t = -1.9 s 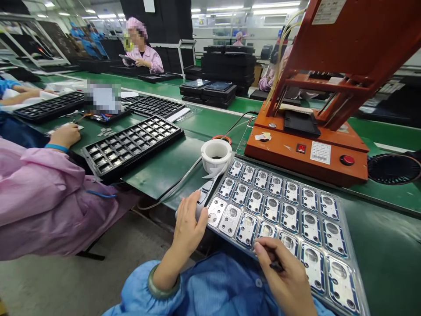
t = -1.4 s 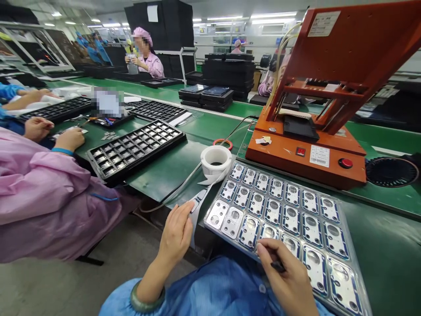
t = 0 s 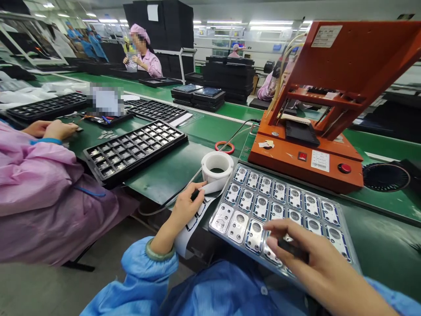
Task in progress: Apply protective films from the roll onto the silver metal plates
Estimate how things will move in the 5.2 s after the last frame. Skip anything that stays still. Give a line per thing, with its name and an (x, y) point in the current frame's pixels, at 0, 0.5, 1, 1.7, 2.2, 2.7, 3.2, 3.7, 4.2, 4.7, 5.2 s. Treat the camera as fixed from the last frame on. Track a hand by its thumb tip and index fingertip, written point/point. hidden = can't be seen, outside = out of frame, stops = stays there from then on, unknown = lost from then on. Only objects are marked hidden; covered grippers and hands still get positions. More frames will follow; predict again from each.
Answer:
black tweezers: (291, 249) (212, 175) (217, 163) (224, 160) (225, 164) (230, 170) (228, 175) (229, 180) (227, 185) stops
white film roll with trailing strip: (217, 171) (217, 166) (222, 158) stops
piece of white liner paper: (212, 187) (209, 188) (208, 180) (206, 175) (201, 176) (201, 176) (207, 173) (210, 171) (210, 172) (208, 167) (206, 167)
left hand: (204, 192)/(206, 186) (203, 192)/(206, 185) (198, 187)/(200, 182) (194, 180)/(194, 180) (189, 179)/(188, 179) (188, 178)/(186, 178) (198, 176)/(198, 167) (201, 171)/(204, 166) (200, 169)/(204, 165) (197, 164)/(199, 160) (194, 164)/(196, 157)
right hand: (269, 240)/(261, 230) (211, 174)/(213, 174) (218, 165)/(223, 164) (224, 162)/(226, 161) (221, 170)/(220, 162) (226, 177)/(222, 166) (230, 175)/(225, 173) (237, 180)/(223, 175) (237, 179)/(223, 178) (236, 180)/(225, 181) (239, 183)/(223, 176)

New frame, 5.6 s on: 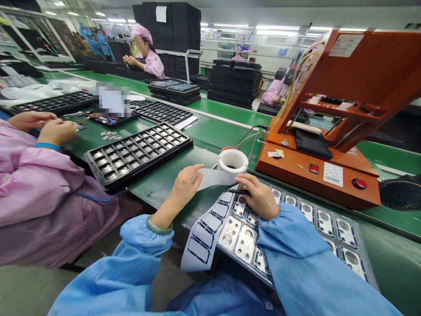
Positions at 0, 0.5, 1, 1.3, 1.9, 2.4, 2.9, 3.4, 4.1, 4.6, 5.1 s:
black tweezers: (239, 191) (246, 192) (241, 174) (239, 174) (235, 171) (235, 172) (233, 172) (230, 169) (238, 161) (265, 211) (290, 311)
piece of white liner paper: (213, 177) (220, 178) (208, 184) (201, 187) (189, 194) (188, 194) (187, 192) (183, 197) (159, 198) (175, 236) hidden
left hand: (201, 175)/(204, 167) (219, 181)/(220, 170) (227, 183)/(227, 182) (220, 180)/(223, 178) (228, 180)/(224, 181) (228, 180)/(225, 177) (224, 178)/(224, 182) (221, 185)/(223, 188) (147, 185)/(142, 183) (156, 216)/(156, 214) unknown
right hand: (248, 189)/(235, 181) (250, 187)/(239, 178) (237, 177)/(236, 166) (239, 179)/(235, 168) (234, 177)/(231, 170) (235, 176)/(228, 172) (232, 176)/(227, 173) (229, 173)/(225, 170) (232, 165)/(231, 155) (258, 213)/(253, 203) (285, 297)/(270, 279)

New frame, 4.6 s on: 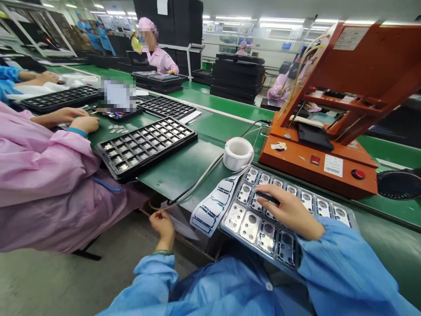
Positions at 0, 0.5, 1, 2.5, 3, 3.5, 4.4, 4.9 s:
black tweezers: (267, 197) (289, 277) (228, 286) (243, 255) (271, 271) (276, 273) (280, 268) (277, 266)
dark blue frame-shaped protective film: hidden hidden hidden (206, 220) (254, 234) (255, 228) (252, 241) (250, 235)
right hand: (261, 198)/(256, 190) (285, 267)/(272, 252) (222, 280)/(214, 276) (233, 247)/(228, 254) (259, 252)/(256, 253) (264, 255)/(261, 255) (260, 253)/(258, 257) (255, 254)/(257, 252)

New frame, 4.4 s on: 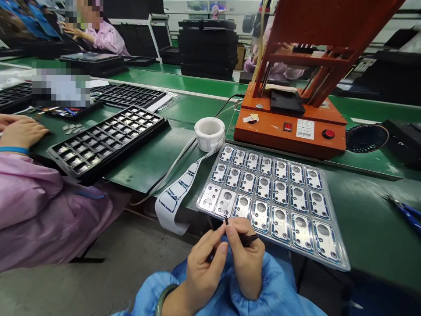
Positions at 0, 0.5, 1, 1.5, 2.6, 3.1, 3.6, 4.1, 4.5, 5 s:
black tweezers: (248, 239) (244, 237) (239, 241) (224, 257) (248, 214) (241, 213) (236, 216) stops
dark blue frame-shaped protective film: (222, 219) (220, 214) (219, 221) (221, 212) (224, 201) stops
left hand: (223, 245)/(226, 225) (221, 246)/(229, 231) (216, 241)/(223, 239) (214, 225)/(217, 229) (212, 206)/(214, 212) (216, 198)/(217, 202) (218, 203)/(218, 205) stops
right hand: (230, 228)/(227, 233) (225, 231)/(224, 229) (222, 231)/(222, 229) (220, 241)/(215, 228) (233, 210)/(232, 211) (231, 211)/(230, 217) (233, 215)/(231, 220) stops

